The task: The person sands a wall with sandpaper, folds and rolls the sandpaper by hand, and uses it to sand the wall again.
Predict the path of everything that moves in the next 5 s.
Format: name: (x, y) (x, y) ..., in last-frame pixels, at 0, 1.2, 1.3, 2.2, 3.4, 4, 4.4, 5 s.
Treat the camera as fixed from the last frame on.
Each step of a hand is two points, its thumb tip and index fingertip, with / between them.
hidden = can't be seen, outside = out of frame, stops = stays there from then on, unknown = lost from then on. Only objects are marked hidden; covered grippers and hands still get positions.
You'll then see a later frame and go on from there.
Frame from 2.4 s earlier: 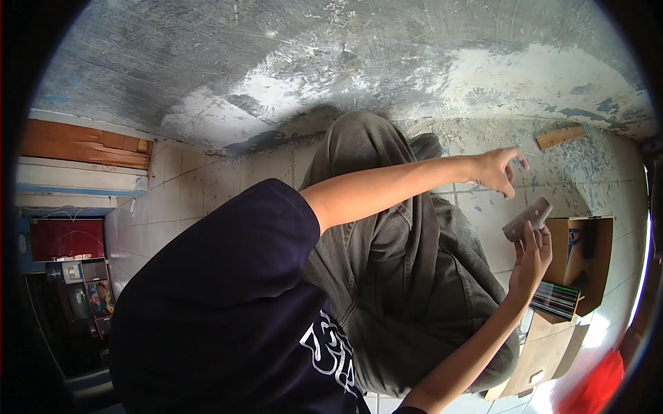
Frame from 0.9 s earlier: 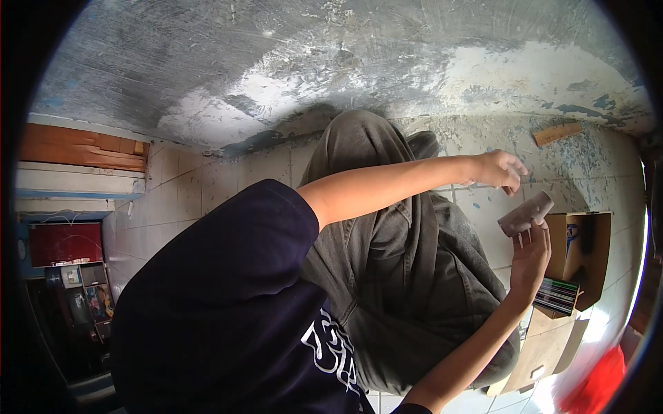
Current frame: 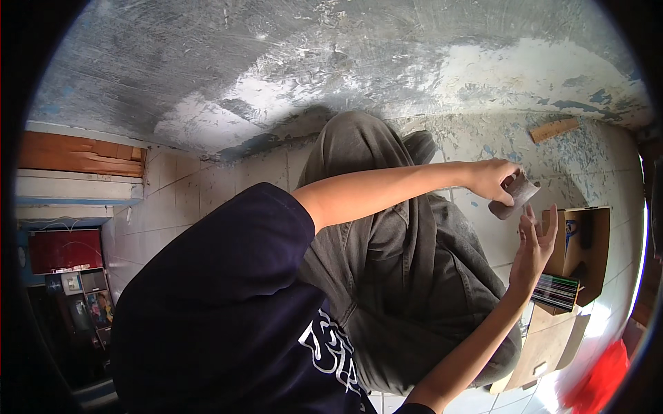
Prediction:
grey-brown piece of sandpaper: (515, 196) (486, 199) (486, 199) (492, 205) (502, 214) (509, 213) (508, 213) (491, 200)
left hand: (511, 202)/(521, 182) (484, 196)/(502, 179) (484, 197)/(502, 181) (491, 208)/(512, 184) (502, 195)/(496, 194) (501, 193)/(496, 194) (500, 195)/(503, 192) (499, 187)/(523, 166)
right hand: (526, 216)/(548, 203) (505, 207)/(504, 194) (502, 209)/(500, 196) (507, 208)/(500, 209) (520, 203)/(513, 201) (528, 206)/(521, 201) (524, 205)/(518, 201) (514, 204)/(518, 205)

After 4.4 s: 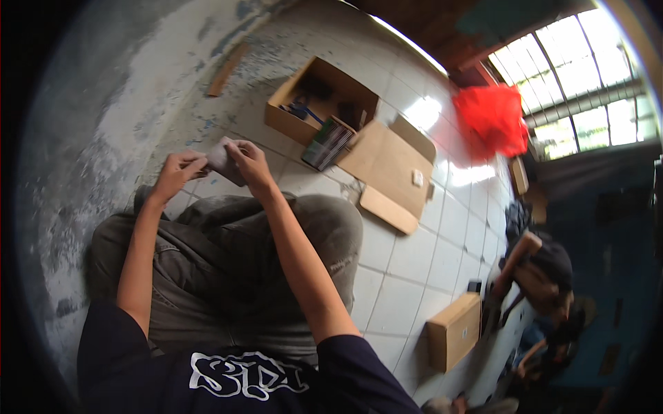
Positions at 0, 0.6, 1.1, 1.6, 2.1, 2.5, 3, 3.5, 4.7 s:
grey-brown piece of sandpaper: (226, 159) (205, 170) (204, 173) (225, 159) (222, 161) (216, 144) (218, 145) (220, 144) (188, 188)
left hand: (203, 161)/(208, 155) (198, 158)/(198, 128) (193, 155)/(189, 133) (217, 147)/(208, 133) (213, 154)/(213, 139) (205, 138)/(196, 133) (212, 137)/(203, 142) (210, 143)/(203, 143) (194, 171)/(187, 171)
right hand: (229, 142)/(227, 144) (223, 150)/(231, 146) (202, 167)/(214, 155) (230, 147)/(230, 142) (226, 143)/(231, 137) (235, 139)/(234, 138) (234, 144)/(233, 147) (232, 146)/(233, 149) (196, 174)/(201, 161)

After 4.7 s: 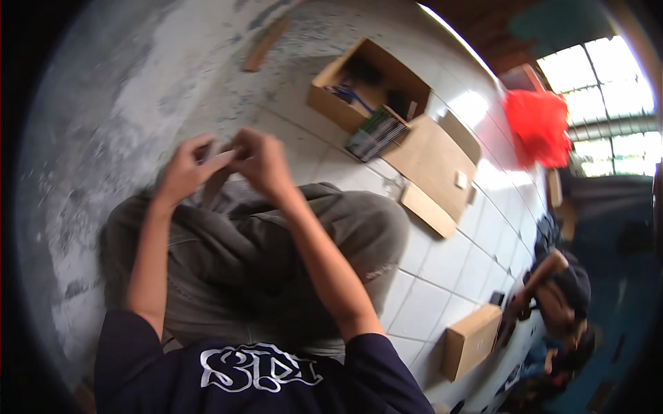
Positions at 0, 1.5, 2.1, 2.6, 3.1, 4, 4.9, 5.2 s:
grey-brown piece of sandpaper: (219, 173) (137, 251) (134, 249) (142, 251) (198, 256) (207, 241) (222, 229) (220, 229)
left hand: (228, 155)/(219, 153) (140, 233)/(141, 228) (139, 230)/(136, 210) (143, 238)/(143, 216) (187, 241)/(186, 226) (200, 234)/(197, 224) (217, 230)/(220, 214) (219, 233)/(219, 217)
right hand: (230, 158)/(236, 144) (163, 243)/(163, 234) (163, 249)/(170, 238) (171, 257)/(176, 248) (208, 246)/(213, 239) (219, 242)/(220, 230) (240, 231)/(239, 217) (242, 236)/(241, 220)

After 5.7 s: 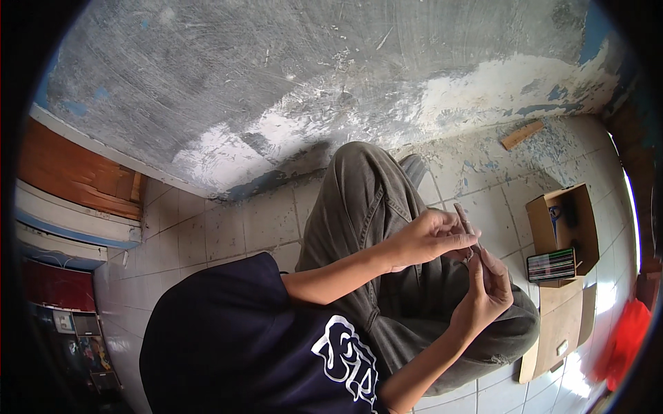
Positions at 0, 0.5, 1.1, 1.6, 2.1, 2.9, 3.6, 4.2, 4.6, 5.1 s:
grey-brown piece of sandpaper: (468, 234) (468, 238) (477, 231) (449, 180) (485, 223) (454, 142) (408, 67) (422, 64) (436, 85) (451, 78)
left hand: (472, 239)/(477, 237) (470, 247)/(477, 240) (473, 239)/(479, 228) (450, 188)/(451, 180) (471, 220)/(473, 217) (451, 152)/(443, 149) (393, 66)/(406, 62) (410, 64)/(417, 60) (428, 88)/(426, 91) (447, 80)/(441, 84)
right hand: (475, 255)/(482, 250) (480, 255)/(484, 248) (474, 247)/(484, 249) (470, 245)/(481, 236) (475, 236)/(460, 233) (470, 242)/(470, 235) (461, 254)/(469, 242) (465, 255)/(475, 244) (466, 267)/(475, 255) (461, 263)/(471, 250)

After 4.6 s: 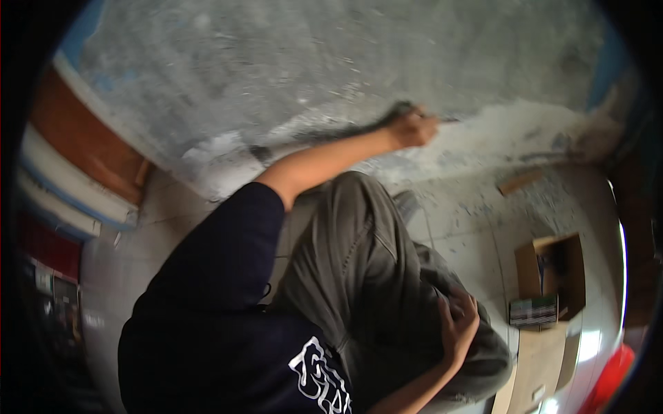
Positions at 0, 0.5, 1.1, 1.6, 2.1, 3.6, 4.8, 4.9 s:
grey-brown piece of sandpaper: (433, 121) (448, 116) (433, 116) (420, 117) (456, 113) (440, 107) (462, 213) (459, 212)
left hand: (426, 124)/(423, 126) (445, 117)/(439, 121) (430, 119)/(428, 119) (414, 118)/(413, 119) (445, 109)/(445, 106) (442, 114)/(443, 113) (450, 213)/(462, 220) (449, 213)/(459, 218)
right hand: (442, 299)/(453, 288) (438, 294)/(449, 283) (440, 295)/(451, 283) (442, 296)/(452, 285) (438, 293)/(449, 283) (436, 290)/(448, 279) (444, 241)/(450, 242) (443, 239)/(450, 237)

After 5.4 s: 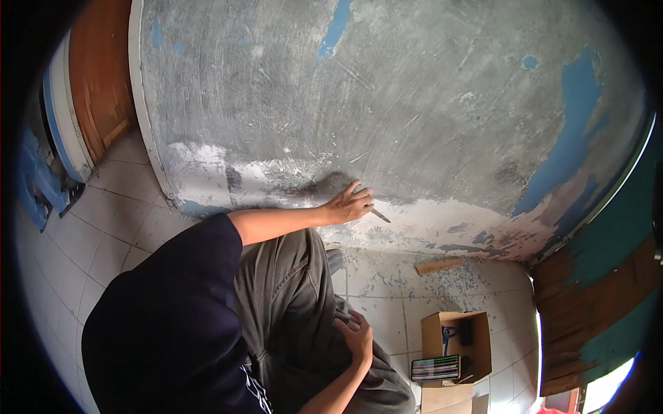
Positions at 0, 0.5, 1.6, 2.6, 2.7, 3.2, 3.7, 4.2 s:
grey-brown piece of sandpaper: (373, 210) (398, 203) (367, 195) (402, 208) (386, 204) (373, 289) (387, 305) (387, 295)
left hand: (362, 208)/(371, 202) (392, 203)/(392, 203) (364, 194)/(371, 196) (396, 208)/(393, 209) (382, 205)/(379, 205) (375, 281)/(377, 282) (381, 300)/(383, 302) (383, 296)/(383, 297)
right hand: (337, 319)/(354, 311) (334, 325)/(351, 314) (332, 324)/(347, 318) (336, 328)/(344, 325) (335, 328)/(343, 325) (364, 308)/(365, 306) (376, 315)/(377, 321) (375, 307)/(375, 309)

